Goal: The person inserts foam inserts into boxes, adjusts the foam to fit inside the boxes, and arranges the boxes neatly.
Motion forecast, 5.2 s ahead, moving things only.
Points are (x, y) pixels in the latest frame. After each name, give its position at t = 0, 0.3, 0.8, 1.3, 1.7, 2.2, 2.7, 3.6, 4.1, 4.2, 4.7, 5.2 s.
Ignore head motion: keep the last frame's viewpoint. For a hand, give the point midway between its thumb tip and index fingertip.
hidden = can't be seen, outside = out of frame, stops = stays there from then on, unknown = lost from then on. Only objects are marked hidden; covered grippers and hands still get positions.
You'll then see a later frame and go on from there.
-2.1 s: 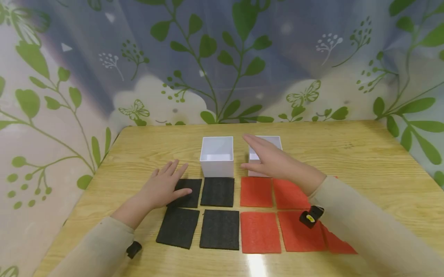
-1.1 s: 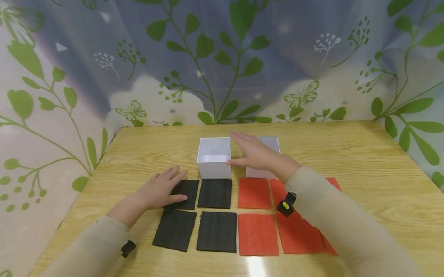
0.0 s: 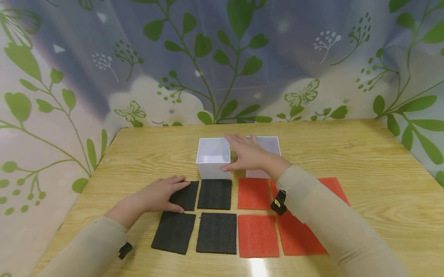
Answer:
black foam square: (182, 195) (182, 195) (182, 195) (182, 194) (182, 193) (182, 194) (182, 193) (180, 185) (176, 177) (176, 175) (176, 169) (181, 164)
left hand: (189, 193) (182, 187) (188, 193) (189, 192) (189, 192) (189, 193) (190, 191) (188, 184) (183, 177) (183, 175) (183, 169) (188, 164)

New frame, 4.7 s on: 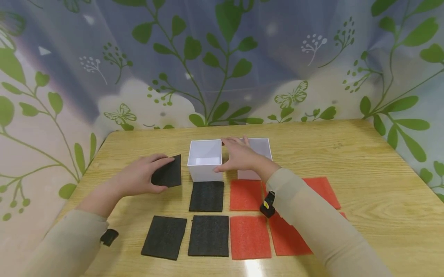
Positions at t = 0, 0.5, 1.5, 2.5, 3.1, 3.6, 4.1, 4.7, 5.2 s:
black foam square: (166, 172) (172, 166) (187, 153) (201, 152) (206, 151) stops
left hand: (174, 172) (179, 166) (192, 154) (206, 151) (210, 152) (212, 152) (211, 153) (214, 162) unknown

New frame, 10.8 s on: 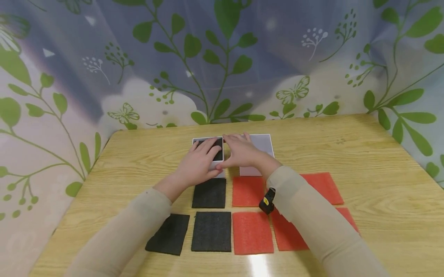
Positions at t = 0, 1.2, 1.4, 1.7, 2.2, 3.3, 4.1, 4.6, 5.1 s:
left hand: (221, 158) (202, 165) (204, 165) (216, 165) (218, 163) stops

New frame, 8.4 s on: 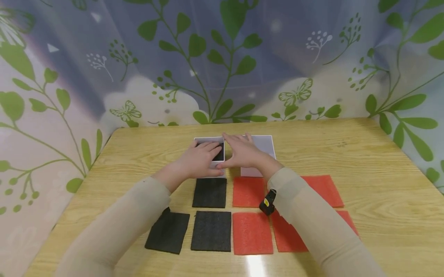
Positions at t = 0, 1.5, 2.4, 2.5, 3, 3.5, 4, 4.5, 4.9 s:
black foam square: (167, 232) (167, 232) (167, 232) (167, 232) (168, 233) (168, 230) (169, 226) (171, 203) (175, 188)
left hand: (222, 159) (193, 182) (187, 207) (187, 212) (184, 228) (183, 229) (184, 224) (184, 203) (187, 189)

